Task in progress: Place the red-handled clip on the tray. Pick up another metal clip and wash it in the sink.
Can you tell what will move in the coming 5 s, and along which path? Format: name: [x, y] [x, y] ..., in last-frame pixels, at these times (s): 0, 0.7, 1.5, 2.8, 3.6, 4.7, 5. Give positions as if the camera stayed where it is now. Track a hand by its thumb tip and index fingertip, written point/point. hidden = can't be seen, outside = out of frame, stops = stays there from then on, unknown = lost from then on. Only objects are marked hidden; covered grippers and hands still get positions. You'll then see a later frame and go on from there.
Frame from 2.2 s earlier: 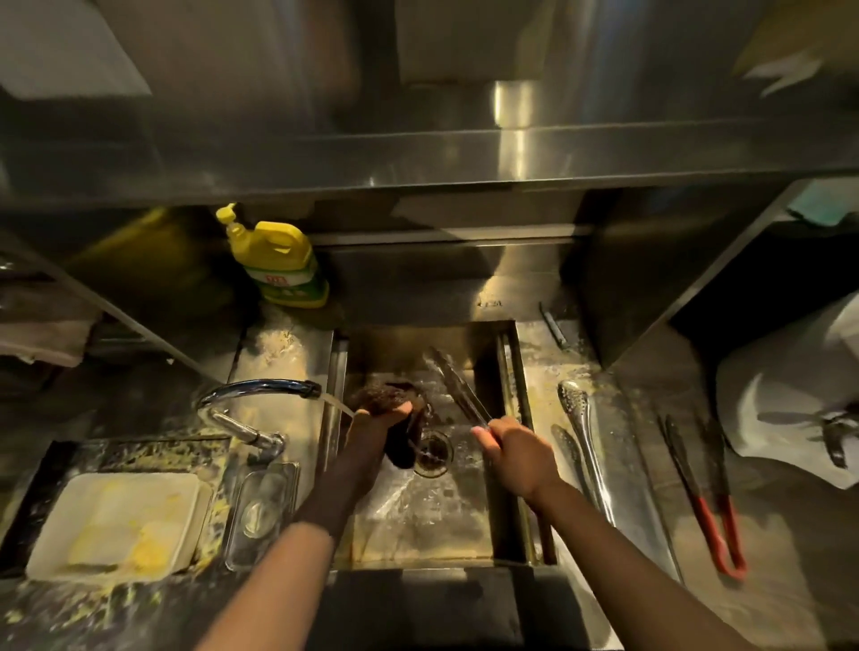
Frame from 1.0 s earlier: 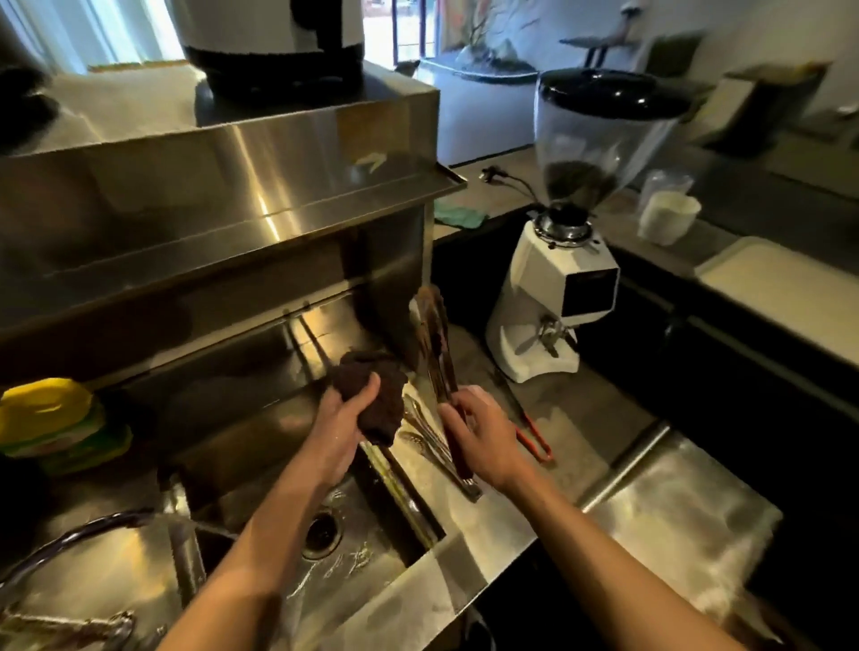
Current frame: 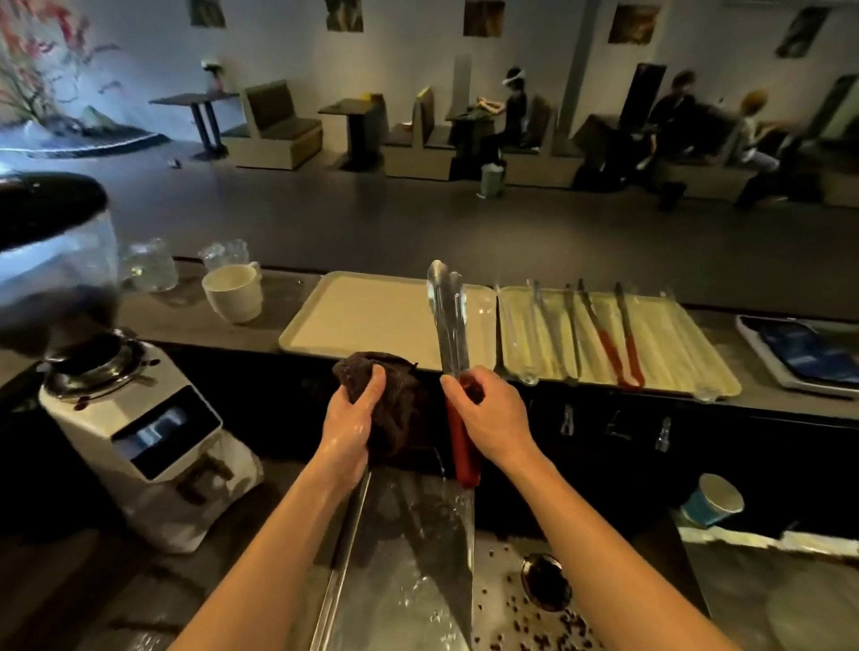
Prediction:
red-handled tongs: [456, 373] [470, 325] [463, 336] hidden hidden hidden hidden
dark brown cloth: [384, 399] [412, 348] [294, 457] outside outside outside outside
left hand: [383, 369]/[389, 370] [404, 315]/[411, 324] [272, 419]/[291, 422] outside outside outside outside
right hand: [445, 375]/[456, 394] [448, 305]/[470, 321] [306, 404]/[317, 411] outside outside outside outside

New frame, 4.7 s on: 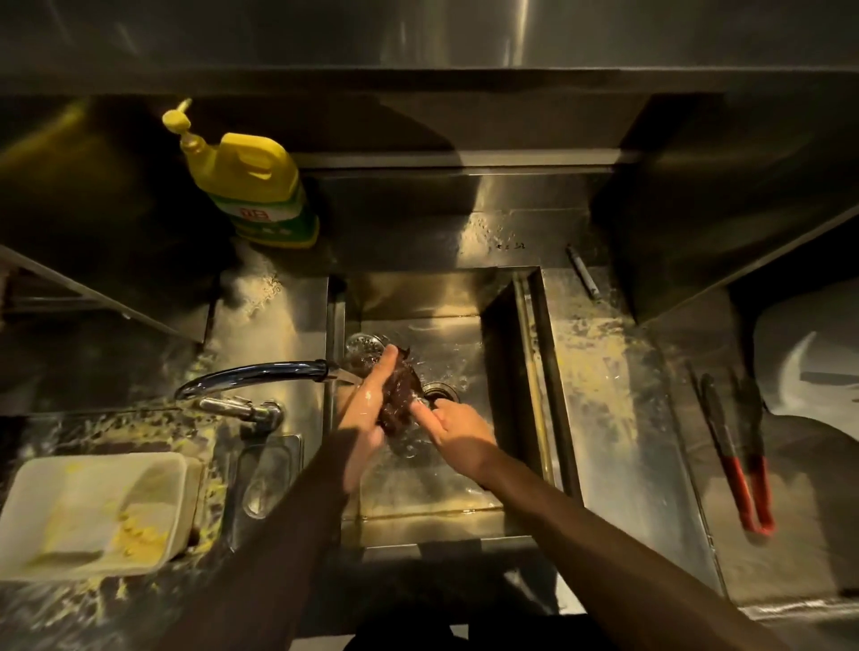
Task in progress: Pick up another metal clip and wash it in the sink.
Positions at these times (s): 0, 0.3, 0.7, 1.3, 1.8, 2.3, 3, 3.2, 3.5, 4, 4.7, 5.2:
perforated steel tongs: [413, 400] [417, 395] [416, 414] [418, 414] [380, 409] [410, 417] [417, 414] [400, 390] [420, 391] [451, 412] [556, 409] outside
dark brown cloth: [397, 393] [358, 391] [359, 393] [365, 385] [372, 394] [354, 419] [372, 400] [374, 387] [352, 395] [374, 421] [466, 423] [743, 471]
left hand: [398, 349]/[402, 365] [391, 369]/[380, 382] [386, 376]/[375, 381] [327, 375]/[359, 367] [366, 379]/[369, 373] [357, 385]/[358, 377] [386, 364]/[380, 382] [369, 349]/[373, 357] [375, 374]/[363, 383] [385, 395]/[376, 399] [482, 404]/[475, 395] [762, 450]/[763, 448]
right hand: [411, 403]/[431, 436] [427, 408]/[468, 427] [426, 430]/[460, 453] [431, 437]/[447, 471] [404, 425]/[415, 446] [436, 425]/[464, 452] [423, 420]/[456, 448] [405, 398]/[440, 433] [436, 406]/[483, 421] [445, 424]/[474, 453] [556, 429]/[547, 448] outside/[858, 556]

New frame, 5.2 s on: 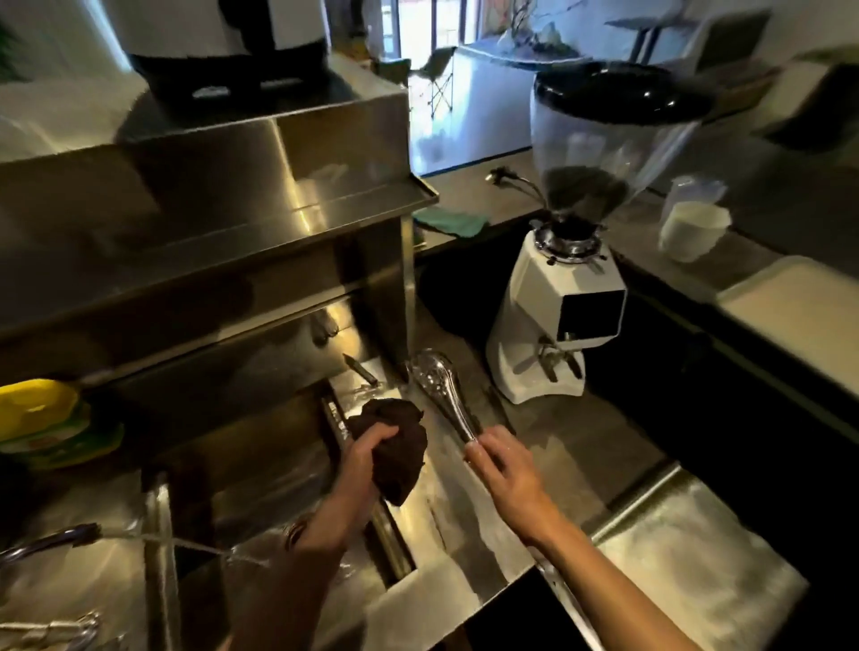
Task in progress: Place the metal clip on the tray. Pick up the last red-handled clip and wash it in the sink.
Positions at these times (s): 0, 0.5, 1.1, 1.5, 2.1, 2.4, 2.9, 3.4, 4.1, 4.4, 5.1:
perforated steel tongs: [468, 430] [775, 399] outside outside outside outside hidden hidden hidden hidden hidden
red-handled tongs: [518, 454] [518, 454] [518, 454] [518, 454] [518, 454] [518, 454] [502, 439] [456, 459] [286, 519] [277, 519] [274, 510]
dark brown cloth: [396, 447] [655, 404] [799, 387] [800, 379] [656, 410] [553, 453] [492, 474] [400, 491] [193, 512] [199, 532] [166, 549]
left hand: [393, 428]/[405, 427] [664, 386]/[666, 381] [826, 356]/[796, 355] [825, 351]/[804, 347] [659, 395]/[659, 401] [544, 447]/[564, 448] [490, 473]/[494, 456] [400, 477]/[397, 477] [224, 480]/[215, 494] [198, 486]/[195, 517] [149, 512]/[162, 528]
right hand: [467, 440]/[468, 463] [755, 399]/[759, 425] outside outside [703, 388]/[704, 397] [583, 439]/[586, 443] [502, 467]/[517, 449] [466, 469]/[463, 481] [272, 524]/[291, 537] [256, 524]/[280, 539] [262, 518]/[293, 526]

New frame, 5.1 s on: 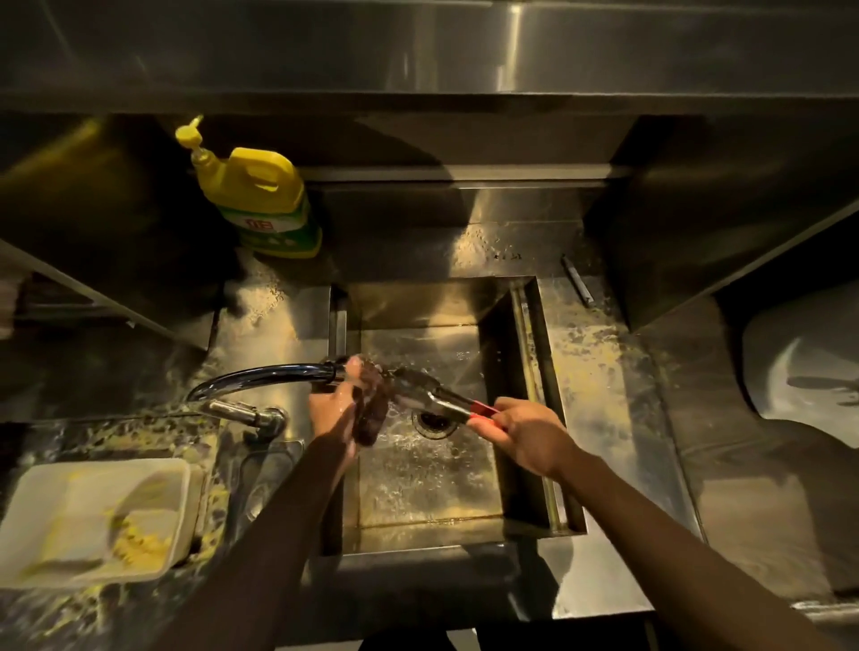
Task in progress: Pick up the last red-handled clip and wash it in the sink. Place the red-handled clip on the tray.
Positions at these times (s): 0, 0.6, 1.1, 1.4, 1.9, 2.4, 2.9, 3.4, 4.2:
red-handled tongs: [459, 404] [414, 423] [427, 420] [419, 434] [417, 427] [435, 426] [494, 426] [653, 434] outside
dark brown cloth: [368, 403] [378, 409] [373, 420] [373, 413] [350, 413] [355, 420] [410, 438] [564, 429] outside
left hand: [362, 360]/[363, 377] [386, 374]/[377, 381] [377, 384]/[371, 383] [359, 382]/[372, 388] [383, 375]/[368, 387] [361, 387]/[356, 395] [420, 405]/[417, 406] [591, 402]/[573, 388] outside
right hand: [471, 423]/[487, 439] [425, 432]/[449, 476] [439, 433]/[461, 459] [422, 446]/[445, 482] [430, 432]/[463, 466] [438, 438]/[465, 462] [492, 444]/[504, 455] [655, 468]/[637, 473] outside

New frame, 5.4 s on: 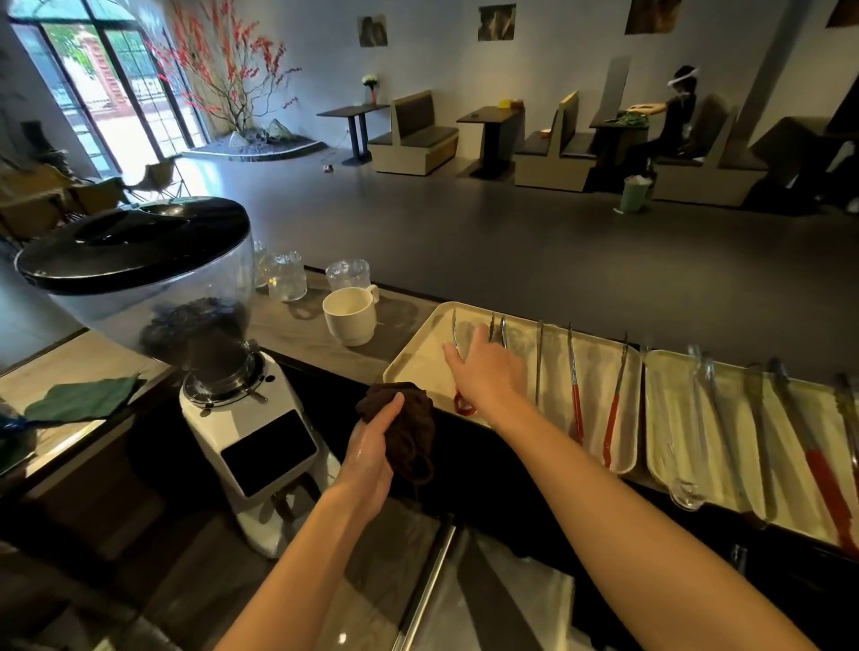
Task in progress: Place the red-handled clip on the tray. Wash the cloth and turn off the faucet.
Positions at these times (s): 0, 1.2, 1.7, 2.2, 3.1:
dark brown cloth: [407, 427] outside hidden hidden outside
left hand: [403, 399]/[413, 396] outside unknown
right hand: [450, 337]/[477, 330] outside unknown

